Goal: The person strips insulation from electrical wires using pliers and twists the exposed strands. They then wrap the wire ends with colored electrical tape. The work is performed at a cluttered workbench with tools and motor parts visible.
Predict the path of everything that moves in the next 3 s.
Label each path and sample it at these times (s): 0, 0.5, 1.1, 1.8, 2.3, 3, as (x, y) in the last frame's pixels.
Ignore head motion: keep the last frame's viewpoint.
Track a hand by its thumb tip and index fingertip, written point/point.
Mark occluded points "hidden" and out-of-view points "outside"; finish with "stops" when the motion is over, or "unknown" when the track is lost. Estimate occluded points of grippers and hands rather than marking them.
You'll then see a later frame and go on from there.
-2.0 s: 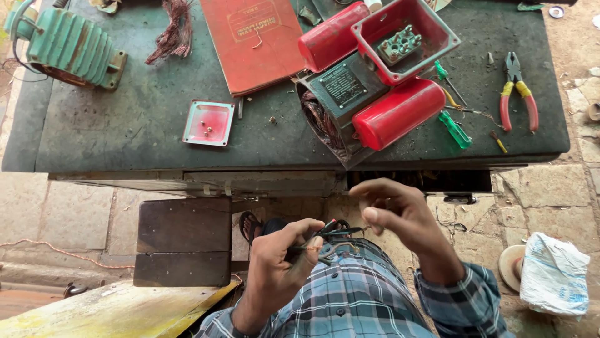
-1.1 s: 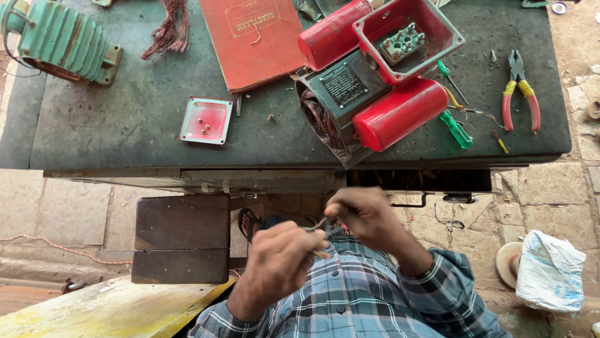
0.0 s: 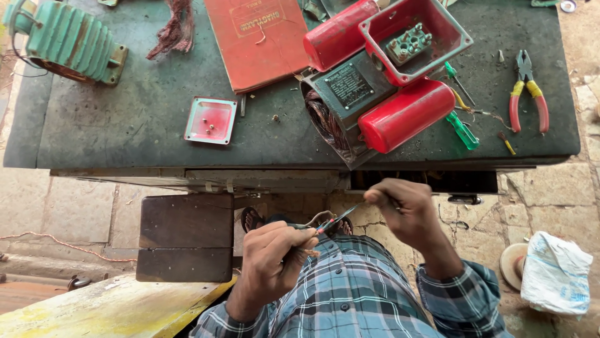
grey multi-core cable: (311, 231) (320, 226) (302, 234) (277, 230) (290, 241) (316, 209)
strip of black tape: (347, 213) (386, 204) (452, 173) hidden hidden hidden
small red insulation piece: hidden (341, 230) (329, 241) (282, 224) (301, 238) (351, 216)
left hand: (316, 240)/(313, 233) (334, 241)/(330, 234) (310, 251)/(310, 247) (272, 233)/(268, 227) (289, 238)/(288, 230) (338, 234)/(335, 221)
right hand: (366, 194)/(368, 196) (414, 181)/(417, 184) (511, 165)/(507, 168) outside outside (372, 231)/(373, 201)

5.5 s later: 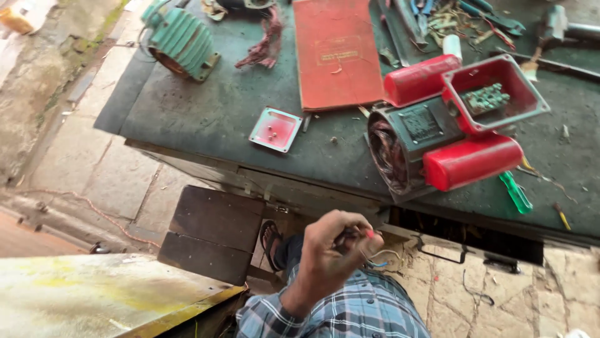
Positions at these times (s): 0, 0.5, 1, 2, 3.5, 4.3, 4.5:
grey multi-core cable: (356, 250) (370, 231) (341, 215) (343, 243) (356, 262) (353, 234) (355, 246)
red and yellow handled pliers: hidden (434, 284) (412, 294) (416, 301) outside (425, 298) (412, 298)
small red insulation piece: (370, 234) (356, 238) (349, 274) (335, 262) (336, 271) (345, 228) (363, 240)
left hand: (378, 240)/(368, 228) (369, 241)/(358, 223) (366, 275)/(353, 260) (338, 270)/(337, 259) (334, 280)/(339, 268) (345, 242)/(344, 226) (362, 248)/(354, 223)
right hand: outside/(585, 247) (430, 302)/(414, 278) (428, 314)/(395, 321) (410, 315)/(397, 284) outside (417, 316)/(396, 297) (414, 320)/(381, 302)

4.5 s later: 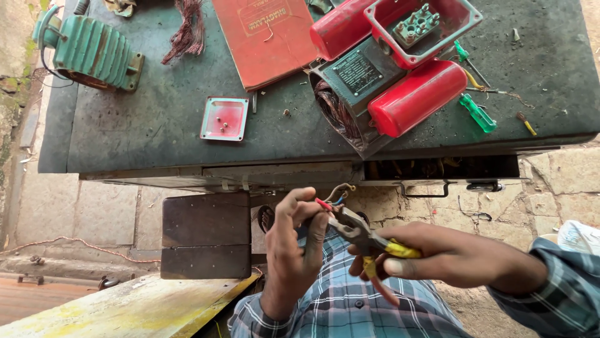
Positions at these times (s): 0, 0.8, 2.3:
grey multi-core cable: (317, 212) (285, 175) (236, 204)
red and yellow handled pliers: (377, 250) (410, 248) (429, 227)
small red insulation piece: (323, 204) (352, 218) (377, 210)
left hand: (325, 213)/(310, 189) (331, 209)/(326, 199) (292, 220)/(269, 215)
right hand: (387, 269)/(355, 260) (412, 264)/(402, 246) (419, 234)/(420, 214)

